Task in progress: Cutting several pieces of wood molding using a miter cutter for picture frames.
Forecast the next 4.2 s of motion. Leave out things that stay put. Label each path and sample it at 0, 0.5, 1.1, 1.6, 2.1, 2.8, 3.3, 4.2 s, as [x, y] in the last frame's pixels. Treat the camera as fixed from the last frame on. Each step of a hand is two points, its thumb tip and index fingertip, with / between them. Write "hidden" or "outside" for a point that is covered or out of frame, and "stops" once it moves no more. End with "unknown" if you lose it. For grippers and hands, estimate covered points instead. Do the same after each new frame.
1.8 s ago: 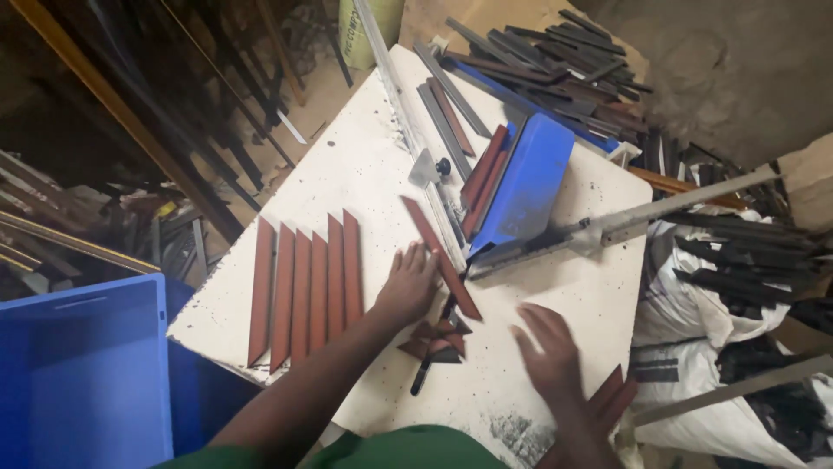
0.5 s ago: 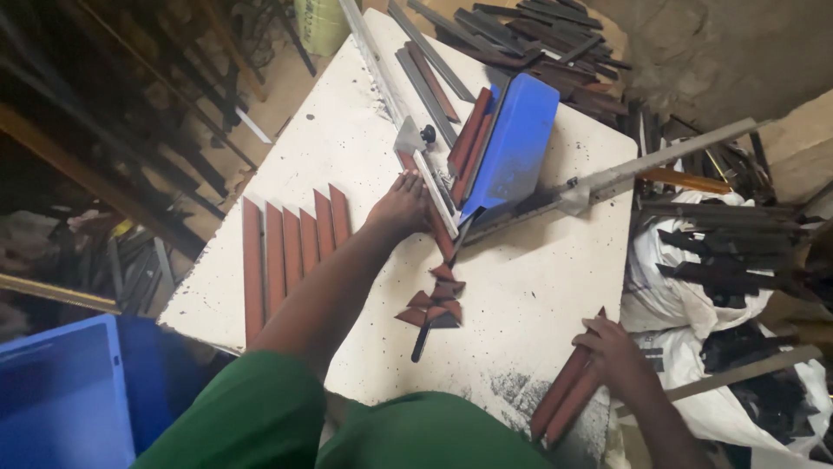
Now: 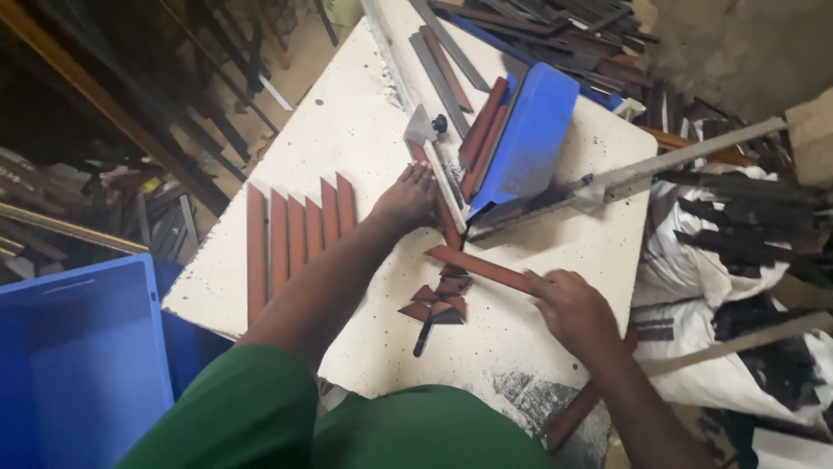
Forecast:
short red-brown molding piece: [439, 208] [440, 212] [447, 208] [443, 208] [349, 220] [346, 203] stops
short red-brown molding piece: [501, 275] [580, 288] [791, 357] [775, 334] [460, 244] [436, 211] [439, 200] [362, 217]
short red-brown molding piece: [582, 404] [582, 404] [582, 404] [582, 404] [582, 404] [582, 404] [582, 404] [540, 273]
small triangular molding offcut: [453, 270] [505, 295] stops
left hand: [437, 227]/[431, 175] [439, 229]/[430, 173] [440, 213]/[434, 166] [433, 217]/[432, 167] [375, 252]/[370, 226] [422, 206]/[430, 182] [435, 210]/[429, 162] [383, 257]/[375, 224]
right hand: [536, 303]/[528, 271] [613, 334]/[615, 298] [763, 396]/[745, 362] [691, 383]/[698, 349] [509, 280]/[503, 258] [587, 364]/[598, 347] [616, 369]/[625, 354] [586, 308]/[591, 287]

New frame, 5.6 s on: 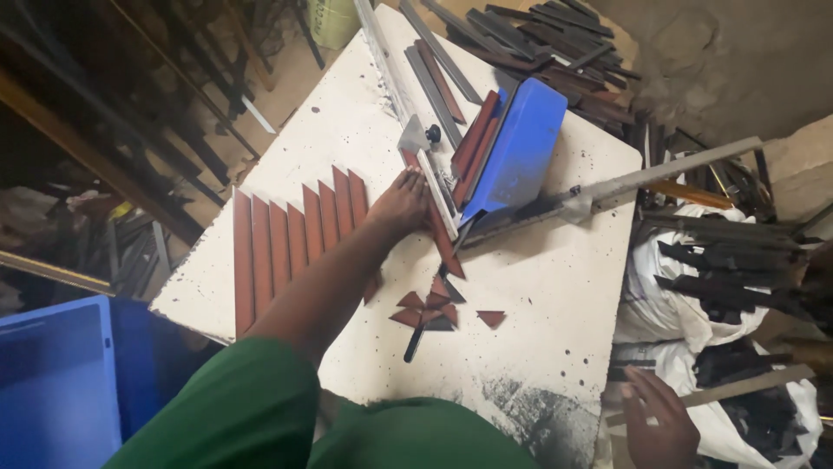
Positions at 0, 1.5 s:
short red-brown molding piece: [344, 219] [100, 380]
short red-brown molding piece: [361, 219] [134, 352]
short red-brown molding piece: [436, 221] [128, 364]
bunch of mitered red-brown molding pieces: [282, 250] [78, 400]
left hand: [426, 209]/[424, 179] [191, 311]/[182, 288]
right hand: [625, 389]/[632, 372] [520, 330]/[514, 315]

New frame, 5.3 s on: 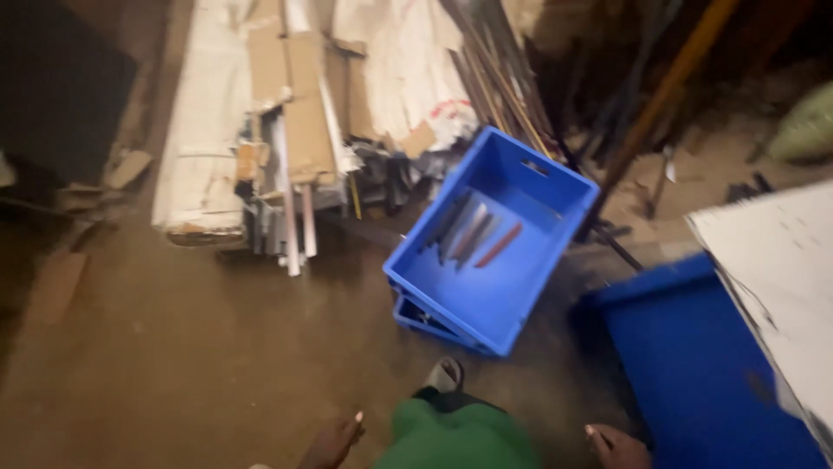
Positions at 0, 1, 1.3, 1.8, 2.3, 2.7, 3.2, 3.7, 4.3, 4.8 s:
long red-brown molding strip: [310, 221] [319, 203] [348, 176] [374, 179] [405, 183] [463, 303] [470, 309] [533, 247] [782, 353] outside
left hand: [359, 413]/[357, 427] [337, 266]/[334, 274] [373, 249]/[378, 255] unknown

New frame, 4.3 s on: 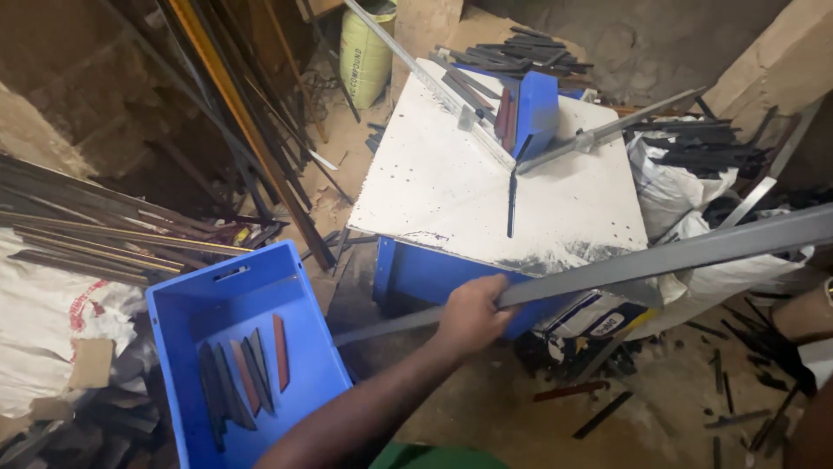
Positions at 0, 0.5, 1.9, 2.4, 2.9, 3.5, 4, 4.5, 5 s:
long red-brown molding strip: [573, 280] [606, 191] [444, 209] [444, 208] [457, 200] [481, 177] [476, 180] [447, 182] [425, 192]
left hand: [518, 304]/[504, 295] [494, 300]/[479, 298] unknown
right hand: [766, 226]/[699, 218] [646, 198]/[573, 191] [531, 179]/[539, 158] [537, 169]/[544, 164] [538, 165]/[552, 160] [538, 167]/[553, 146] [537, 162]/[552, 147] [537, 153]/[551, 137] [550, 162]/[546, 148]

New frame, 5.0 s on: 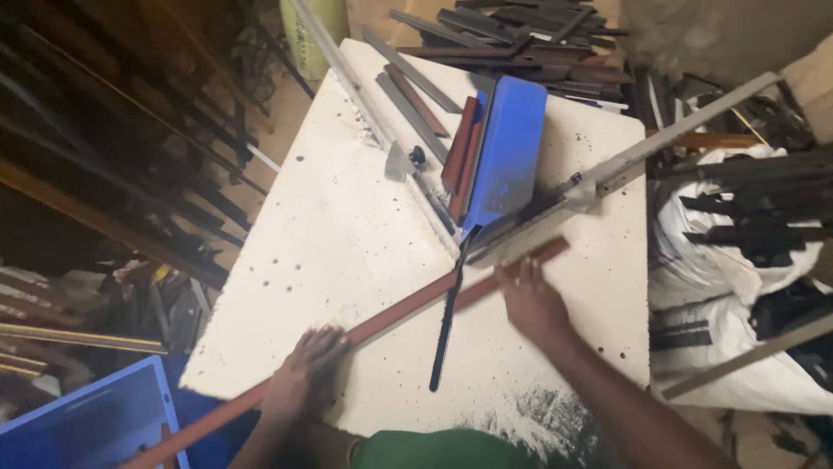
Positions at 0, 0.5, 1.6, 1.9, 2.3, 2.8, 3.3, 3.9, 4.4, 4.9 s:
long red-brown molding strip: [299, 367] [378, 340] [348, 337] [349, 339] [303, 373] [365, 360] [396, 322] [405, 307] [367, 331] [341, 339]
short red-brown molding piece: [512, 274] [562, 352] stops
short red-brown molding piece: hidden hidden hidden hidden [534, 277] [572, 353] stops
left hand: [325, 377]/[346, 334] [417, 339]/[431, 315] [339, 358]/[358, 333] [333, 369]/[357, 340] [331, 376]/[355, 342] [402, 350]/[423, 332] [307, 391]/[311, 356] [332, 380]/[342, 341] [337, 368]/[353, 342] [340, 359]/[355, 337]
right hand: [512, 289]/[509, 259] [459, 323]/[481, 288] [500, 261]/[524, 251] [501, 290]/[511, 252] [491, 273]/[502, 259] [476, 336]/[494, 302] [485, 296]/[502, 268] [525, 265]/[539, 243] [497, 273]/[539, 235] [499, 268]/[537, 236]

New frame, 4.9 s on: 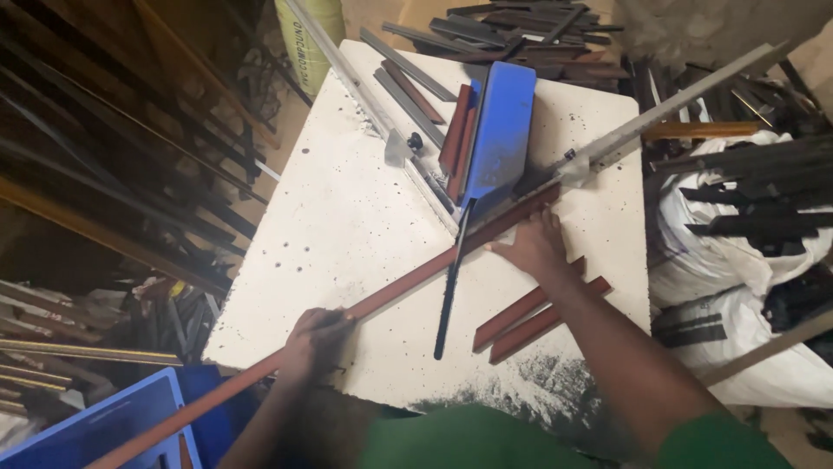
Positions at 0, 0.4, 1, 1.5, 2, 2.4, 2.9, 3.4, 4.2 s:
long red-brown molding strip: [338, 320] [338, 322] [360, 334] [405, 287] [371, 305] [343, 314] [331, 343] [399, 299] [349, 312]
short red-brown molding piece: hidden hidden hidden hidden hidden hidden [539, 284] [538, 302] [538, 302]
left hand: [338, 339]/[351, 317] [332, 340]/[346, 322] [420, 317]/[431, 305] [334, 349]/[338, 327] [331, 344]/[347, 321] [334, 330]/[347, 316] [378, 323]/[384, 316] [363, 338]/[371, 312] [343, 328]/[358, 311]
right hand: [490, 249]/[527, 216] [490, 247]/[509, 229] [469, 309]/[484, 275] [493, 249]/[519, 220] [490, 245]/[521, 213] [489, 242]/[516, 223] [486, 316]/[512, 279] [492, 262]/[514, 229] [494, 240]/[518, 229]

